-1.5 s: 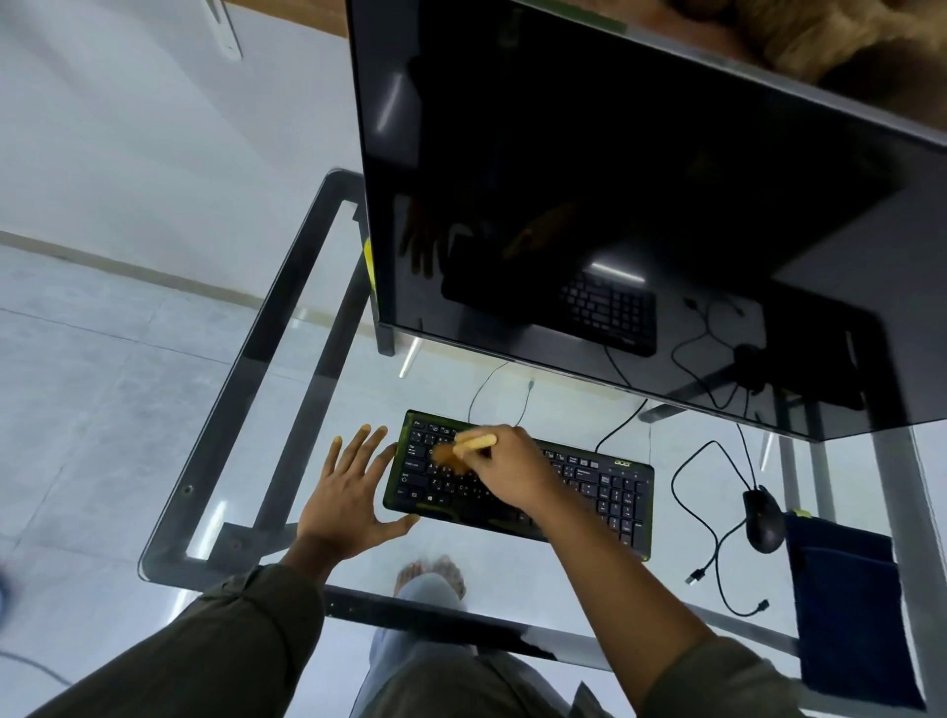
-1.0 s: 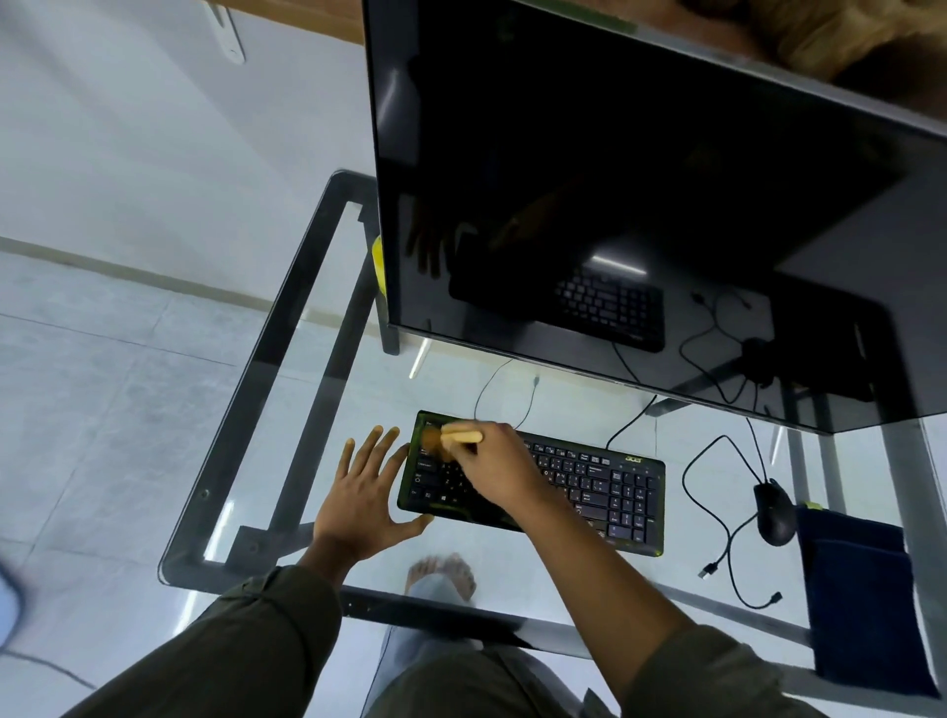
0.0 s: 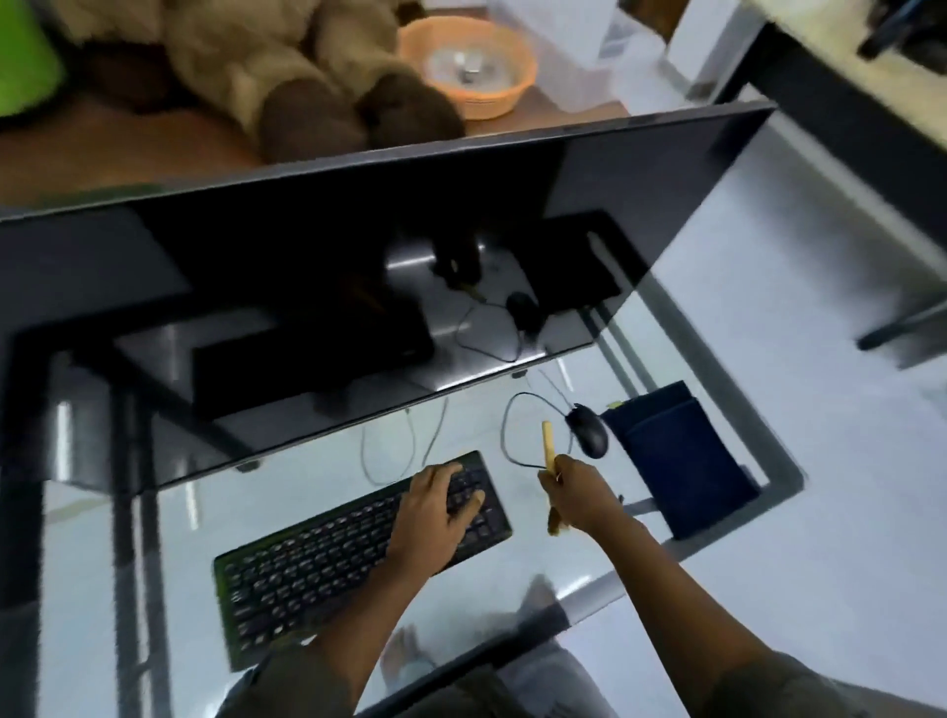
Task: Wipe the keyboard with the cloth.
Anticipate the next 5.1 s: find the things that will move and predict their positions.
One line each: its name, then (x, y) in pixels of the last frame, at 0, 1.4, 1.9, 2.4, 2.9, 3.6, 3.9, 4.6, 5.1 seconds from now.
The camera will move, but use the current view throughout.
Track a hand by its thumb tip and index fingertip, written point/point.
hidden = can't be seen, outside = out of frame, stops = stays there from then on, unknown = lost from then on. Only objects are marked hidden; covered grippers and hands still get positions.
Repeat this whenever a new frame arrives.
small brush with yellow handle: (552, 477) (629, 474) stops
dark blue cloth: (679, 456) (692, 437) (599, 408) (383, 476) (413, 454) (214, 550) (387, 482) (376, 489) (390, 491)
left hand: (478, 493)/(459, 473) (656, 443)/(664, 456) (574, 451)/(554, 391) (389, 493)/(365, 481) (275, 563)/(224, 571) (275, 593)/(239, 608) stops
right hand: (542, 474)/(554, 486) (727, 438)/(727, 440) (616, 409)/(621, 401) (393, 473)/(378, 460) (421, 478)/(405, 457) (231, 566)/(226, 554) (398, 492)/(387, 479) (397, 506)/(372, 495) (422, 512)/(393, 490)

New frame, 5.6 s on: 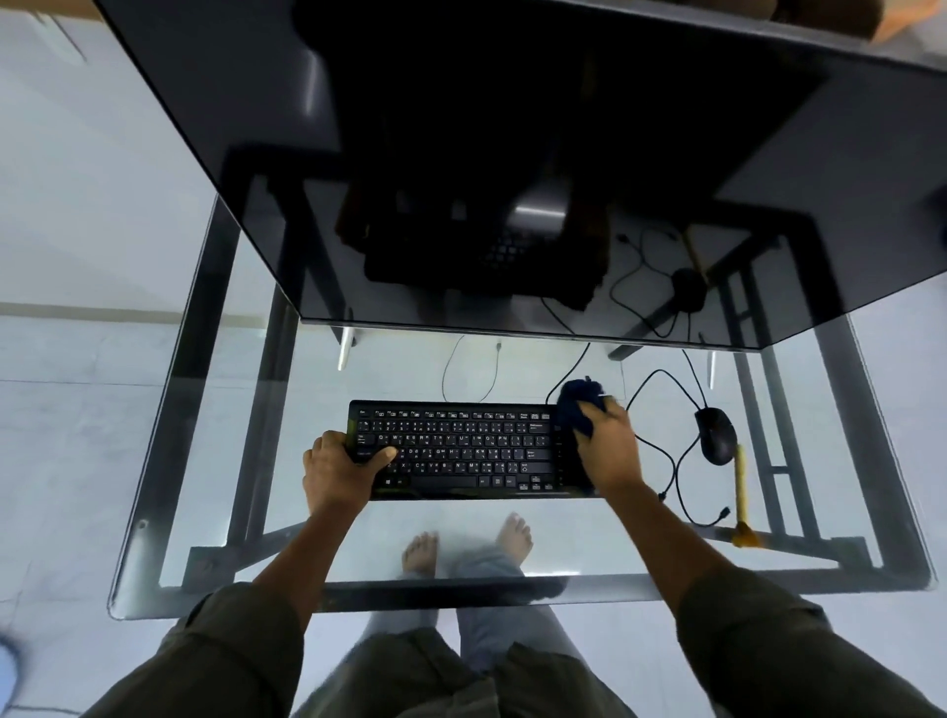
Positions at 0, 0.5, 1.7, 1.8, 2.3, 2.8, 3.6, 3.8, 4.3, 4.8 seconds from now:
dark blue cloth: (577, 412) (605, 481) (547, 403) (593, 409) (526, 486) (595, 492) (594, 488) (504, 492) (570, 490) (540, 497)
right hand: (578, 433)/(571, 407) (599, 505)/(609, 478) (567, 435)/(554, 406) (600, 434)/(589, 408) (509, 499)/(532, 479) (600, 497)/(625, 495) (600, 491)/(628, 492) (494, 498)/(526, 490) (575, 497)/(601, 494) (539, 503)/(567, 491)

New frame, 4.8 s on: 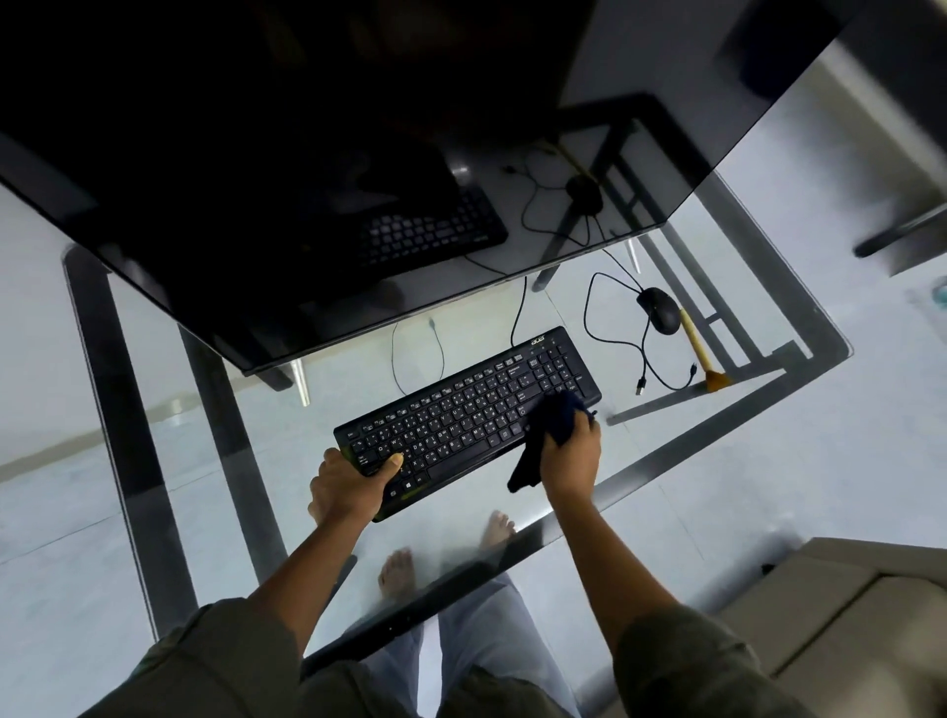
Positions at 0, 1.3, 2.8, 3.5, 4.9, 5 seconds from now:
dark blue cloth: (547, 429) (506, 351) (434, 509) (471, 485) (375, 487) (364, 459)
left hand: (399, 456)/(346, 467) (398, 453)/(349, 467) (385, 489)/(377, 487) (487, 514)/(476, 477) (365, 471)/(352, 465) (349, 445)/(337, 441)
right hand: (550, 435)/(567, 413) (524, 353)/(518, 336) (464, 521)/(442, 482) (526, 453)/(468, 372) stops

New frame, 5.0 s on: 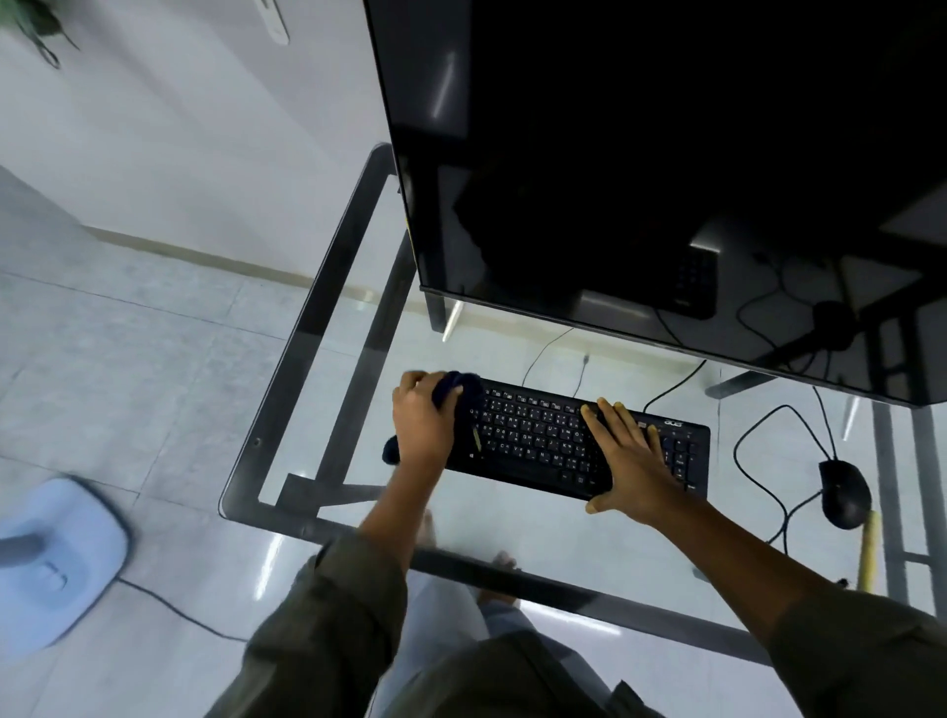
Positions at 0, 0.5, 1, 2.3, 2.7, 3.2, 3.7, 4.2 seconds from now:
dark blue cloth: (456, 410) (437, 449) (458, 367) (453, 476) (494, 489) (444, 419) (465, 379) (480, 374)
left hand: (452, 391)/(447, 382) (431, 437)/(420, 428) (462, 349)/(449, 341) (454, 483)/(454, 458) (482, 490)/(479, 465) (441, 409)/(434, 403) (461, 389)/(459, 371) (488, 385)/(494, 366)
right hand: (586, 511)/(590, 405) (584, 511)/(592, 405) (583, 510)/(591, 405) (585, 510)/(592, 406) (586, 511)/(592, 405) (584, 508)/(592, 404) (583, 507)/(591, 403) (653, 522)/(698, 493)

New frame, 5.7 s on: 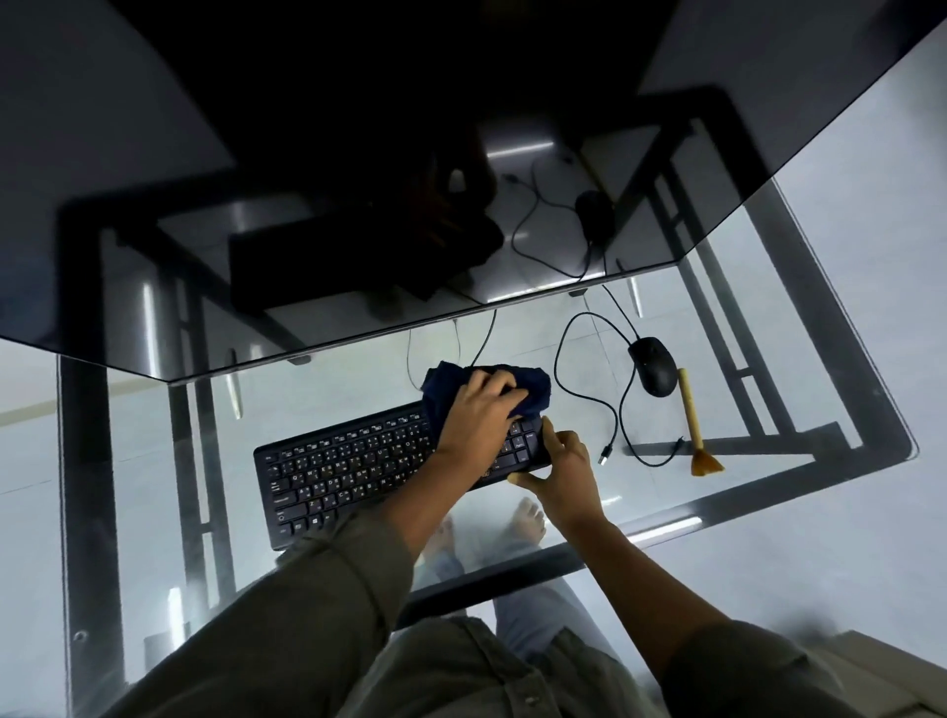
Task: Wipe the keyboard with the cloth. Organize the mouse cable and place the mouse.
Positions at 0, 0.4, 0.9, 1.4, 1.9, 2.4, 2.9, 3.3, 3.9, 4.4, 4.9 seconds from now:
dark blue cloth: (476, 394) (334, 444) (490, 472) (306, 463) (536, 451) (686, 390) (774, 388) (781, 392) stops
black keyboard: (400, 466) (400, 466) (400, 466) (400, 466) (400, 466) (400, 466) (400, 466) (400, 466) (428, 458) (415, 385) (411, 357)
left hand: (511, 421)/(525, 394) (351, 464)/(351, 437) (529, 503)/(533, 471) (322, 478)/(317, 456) (536, 423)/(547, 413) (720, 356)/(706, 348) (794, 364)/(757, 357) (650, 359)/(621, 341) (325, 509)/(287, 527) (325, 442)/(293, 440) (350, 398)/(301, 389)
right hand: (523, 476)/(555, 418) (533, 477)/(567, 419) (538, 480)/(564, 421) (532, 480)/(566, 425) (591, 425)/(580, 417) (749, 386)/(737, 380) (822, 383)/(818, 374) (681, 391)/(682, 375) (539, 452)/(549, 456) (535, 384)/(535, 387) (532, 360)/(543, 338)

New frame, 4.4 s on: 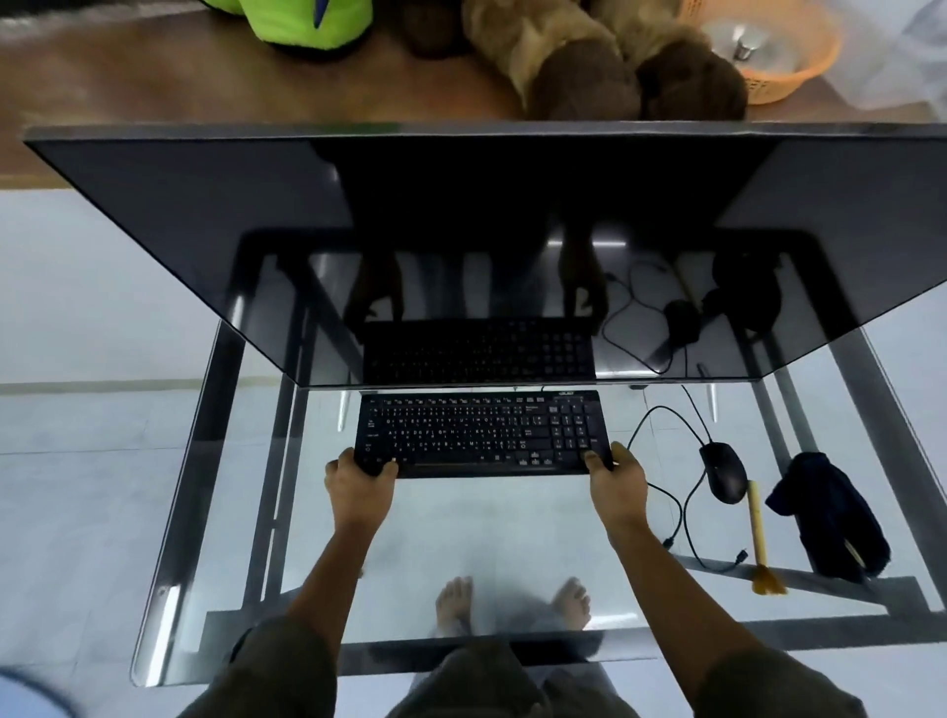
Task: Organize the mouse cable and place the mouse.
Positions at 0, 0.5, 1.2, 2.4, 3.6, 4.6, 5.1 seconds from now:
black keyboard: (482, 432) (481, 407) (478, 409) (419, 471) stops
black USB cable: (675, 489) (675, 489) (664, 477) (523, 417) (608, 397) (558, 458) (557, 448)
left hand: (392, 466)/(363, 458) (421, 432)/(380, 415) (508, 465)/(493, 411) (491, 334)/(472, 379) (538, 464)/(506, 510) (537, 405)/(567, 398) (528, 406)/(557, 442)
right hand: (591, 454)/(590, 457) (590, 433)/(601, 414) (637, 510)/(634, 522) (552, 377)/(517, 451) (644, 347)/(605, 383) (589, 434)/(605, 478) (595, 421)/(570, 457)

